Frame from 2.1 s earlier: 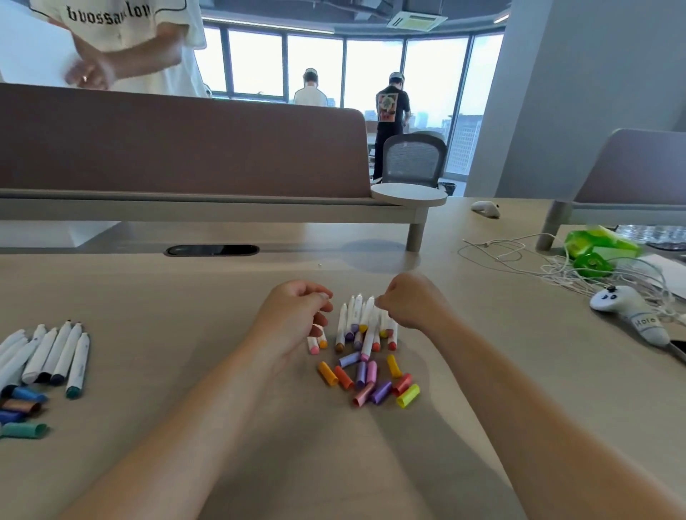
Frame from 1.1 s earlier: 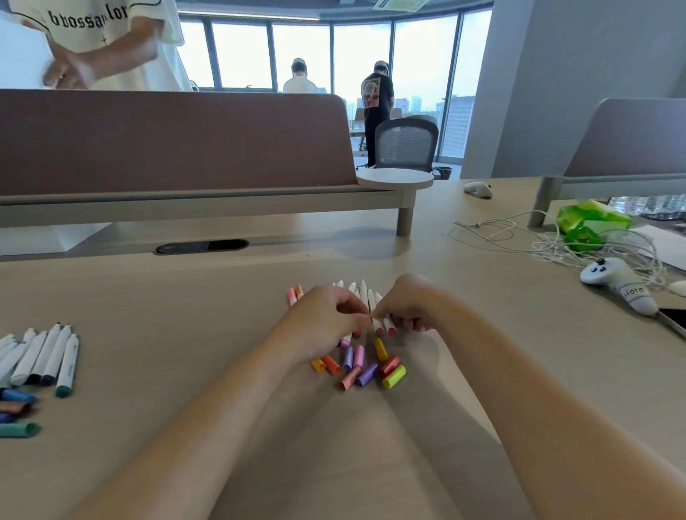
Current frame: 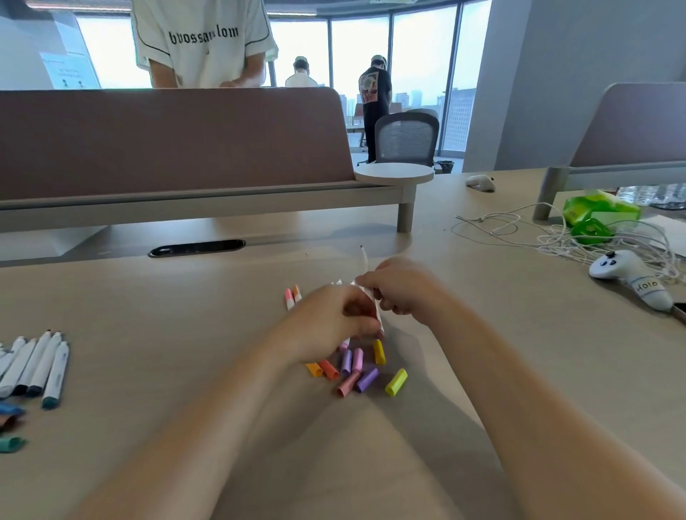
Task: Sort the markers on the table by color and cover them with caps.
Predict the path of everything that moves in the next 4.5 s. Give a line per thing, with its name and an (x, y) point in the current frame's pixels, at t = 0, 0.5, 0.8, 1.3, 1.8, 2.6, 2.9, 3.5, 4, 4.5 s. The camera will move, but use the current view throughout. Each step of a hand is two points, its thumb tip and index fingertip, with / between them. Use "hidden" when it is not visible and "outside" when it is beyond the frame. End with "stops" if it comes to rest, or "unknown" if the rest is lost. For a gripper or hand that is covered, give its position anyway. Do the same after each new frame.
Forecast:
white marker with red end: (369, 277) (336, 319) (334, 323) (342, 313) (403, 311) (408, 326) (411, 333) stops
red cap: (329, 307) (296, 274) (302, 274) (314, 276) (389, 282) hidden hidden hidden hidden hidden
white marker with dusty rose end: (378, 318) (378, 318) (378, 318) (378, 318) (378, 318) (368, 306) (368, 312) (339, 305) (332, 324) (336, 326)
dusty rose cap: (348, 384) (348, 384) (348, 384) (348, 384) (348, 384) (346, 386) (331, 350) (305, 290) stops
left hand: (378, 319)/(379, 317) (294, 279)/(294, 269) (299, 281)/(302, 271) (308, 279)/(312, 271) (342, 292)/(352, 287) (359, 378)/(341, 372) (357, 379)/(338, 374) (301, 282)/(304, 276) (293, 279)/(294, 275) (294, 278)/(297, 275)
right hand: (360, 282)/(373, 291) (325, 314)/(324, 321) (322, 318)/(321, 326) (325, 300)/(326, 314) (392, 304)/(406, 310) (384, 319)/(385, 316) (369, 306)/(378, 315) (337, 296)/(341, 306) (327, 319)/(333, 329) (328, 318)/(329, 328)

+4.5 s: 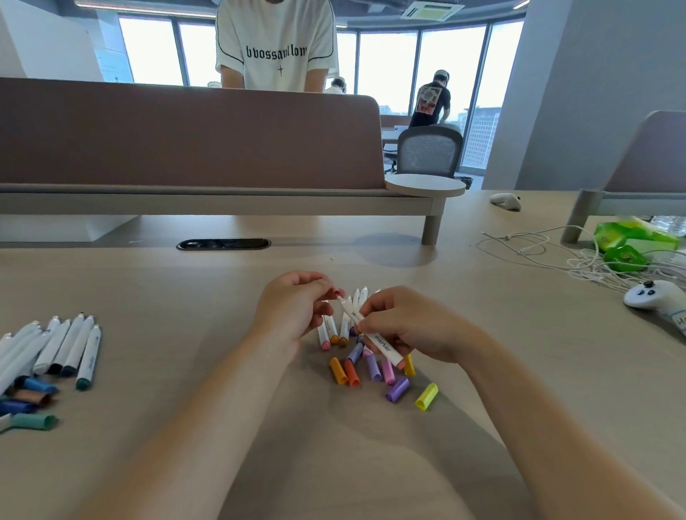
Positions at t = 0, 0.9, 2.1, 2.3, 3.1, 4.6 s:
white marker with dusty rose end: (372, 333) (399, 307) (428, 341) (432, 347) stops
dusty rose cap: (338, 294) (373, 270) hidden hidden hidden hidden
white marker with lemon yellow end: (390, 315) (390, 315) (393, 299) (406, 291) (395, 293) (400, 304)
lemon yellow cap: (427, 397) (427, 397) (427, 397) (427, 397) (352, 286) (383, 275)
left hand: (326, 281)/(328, 279) (340, 286)/(350, 267) (366, 296)/(374, 304) (416, 353)/(413, 354) (356, 295)/(357, 283) (341, 282)/(343, 262)
right hand: (359, 325)/(359, 335) (385, 295)/(390, 303) (399, 315)/(404, 314) (405, 311)/(411, 320) (388, 304)/(392, 311) (389, 300)/(400, 306)

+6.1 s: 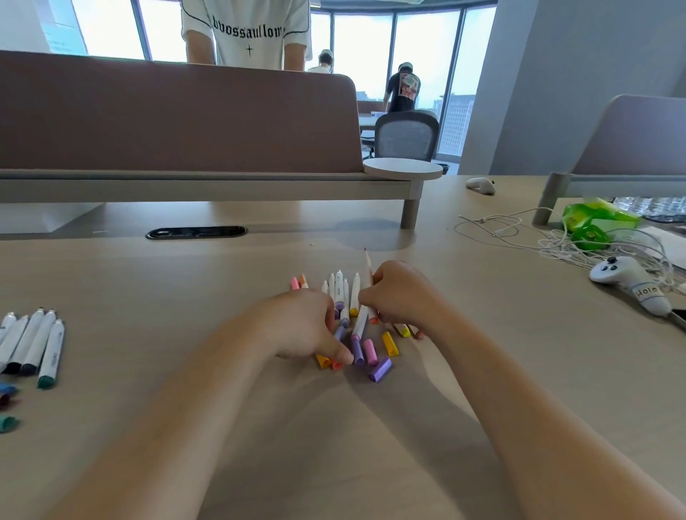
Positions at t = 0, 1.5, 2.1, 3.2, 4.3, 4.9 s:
white marker with red-orange end: (372, 286) (346, 314) (381, 298) hidden hidden hidden
red-orange cap: (337, 362) (314, 279) (366, 263) hidden hidden hidden
white marker with pink end: (361, 321) (361, 321) (361, 321) (369, 307) (348, 295) (345, 304)
pink cap: (370, 352) (370, 352) (370, 352) (370, 352) (294, 265) (308, 268)
left hand: (353, 356)/(325, 337) (303, 263)/(309, 264) (328, 265)/(337, 258) (357, 297)/(354, 304) (290, 266)/(302, 270) (300, 263)/(320, 274)
right hand: (360, 296)/(368, 300) (328, 304)/(331, 321) (369, 286)/(376, 296) (365, 302)/(376, 307) (337, 286)/(339, 301) (329, 291)/(327, 306)

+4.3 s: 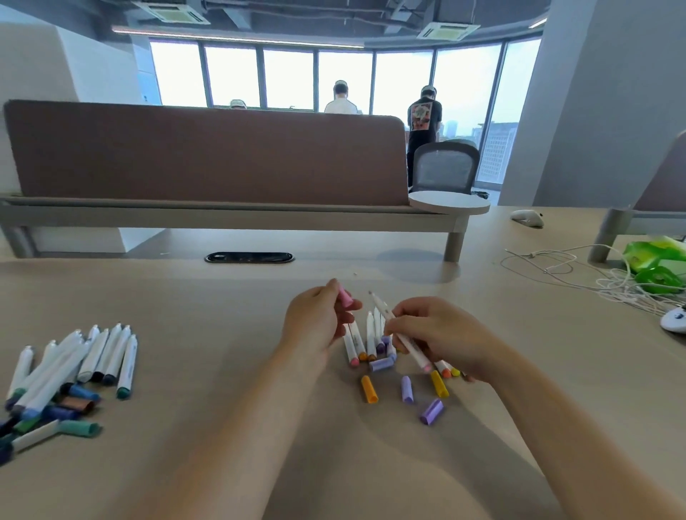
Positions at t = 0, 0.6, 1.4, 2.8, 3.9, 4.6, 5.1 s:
white marker with pink end: (401, 332) (399, 342) (426, 344) (437, 358) stops
pink cap: (344, 297) (359, 302) (409, 299) (412, 321) hidden hidden hidden
white marker with golden yellow end: (402, 326) (402, 326) (402, 326) (420, 303) (419, 298) (389, 338) (406, 318)
golden yellow cap: (438, 384) (438, 384) (438, 384) (438, 384) (373, 306) (351, 296) (374, 287)
left hand: (340, 298)/(352, 303) (351, 295)/(370, 307) (360, 293)/(375, 301) (399, 323)/(405, 336) (380, 315)/(376, 304) (344, 290)/(346, 286) (368, 294)/(369, 274)
right hand: (387, 321)/(387, 336) (380, 325)/(377, 341) (423, 325)/(425, 334) (419, 312)/(435, 315) (415, 303)/(412, 313) (385, 339)/(382, 349) (400, 315)/(399, 324)

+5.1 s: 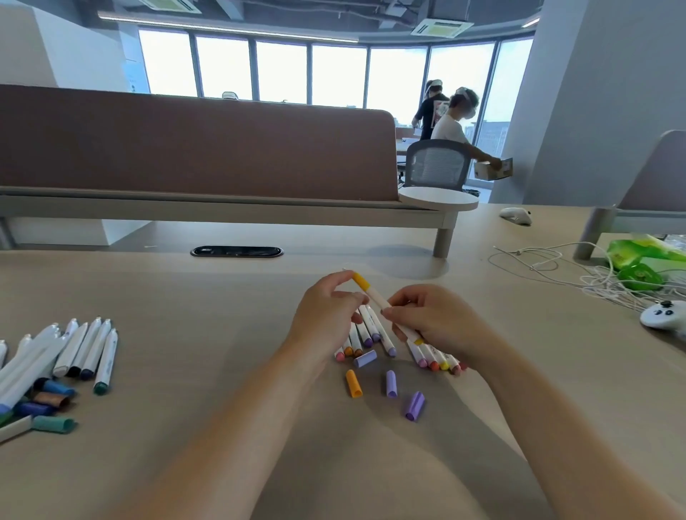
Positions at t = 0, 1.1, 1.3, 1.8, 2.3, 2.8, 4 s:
white marker with golden yellow end: (392, 313) (405, 337) stops
golden yellow cap: (361, 282) (389, 309) stops
white marker with lavender end: (383, 333) (383, 333) (395, 305) (402, 302) (368, 320) (367, 338) (364, 337)
light purple cap: (391, 384) (391, 384) (391, 384) (396, 372) (328, 303) (336, 299) (327, 297)
left hand: (355, 289)/(357, 269) (356, 289)/(364, 298) (381, 325)/(376, 332) (395, 374)/(396, 366) (326, 300)/(331, 296) (332, 294)/(337, 289) (315, 292)/(313, 285)
right hand: (386, 309)/(385, 319) (389, 330)/(397, 334) (400, 311)/(415, 329) (405, 306)/(408, 319) (361, 315)/(362, 338) (357, 328)/(355, 353) (350, 324)/(356, 353)

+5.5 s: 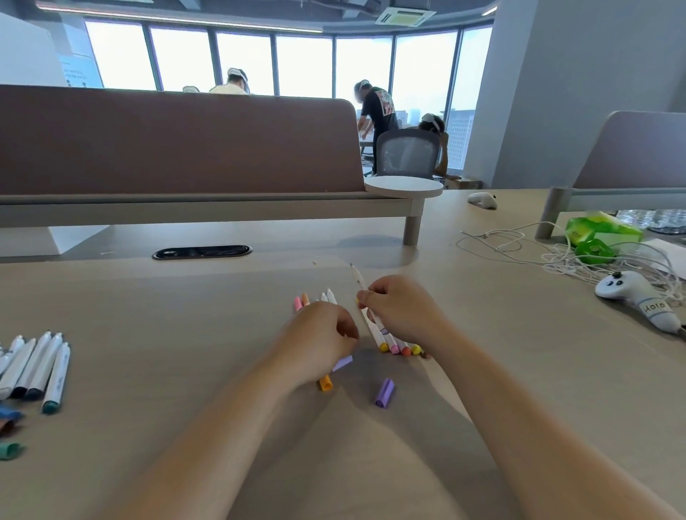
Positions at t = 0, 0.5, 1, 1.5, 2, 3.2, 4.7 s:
white marker with lavender end: (369, 300) (374, 296) (373, 297) (367, 300) (367, 303) (356, 331) (376, 340)
pale lavender-blue cap: (342, 362) (342, 362) (342, 362) (342, 362) (341, 353) (314, 300) hidden
dark purple cap: (385, 392) (387, 391) (366, 372) (355, 372) stops
left hand: (346, 339)/(351, 350) (396, 403)/(399, 374) (365, 355)/(364, 345) (337, 338)/(339, 333) (349, 346)/(350, 343) (310, 285)/(309, 291) (306, 281)/(316, 290)
right hand: (359, 288)/(359, 308) (365, 283)/(364, 304) (365, 285)/(363, 305) (359, 288)/(357, 307) (356, 291)/(355, 310) (335, 318)/(336, 342) (345, 300)/(345, 299)

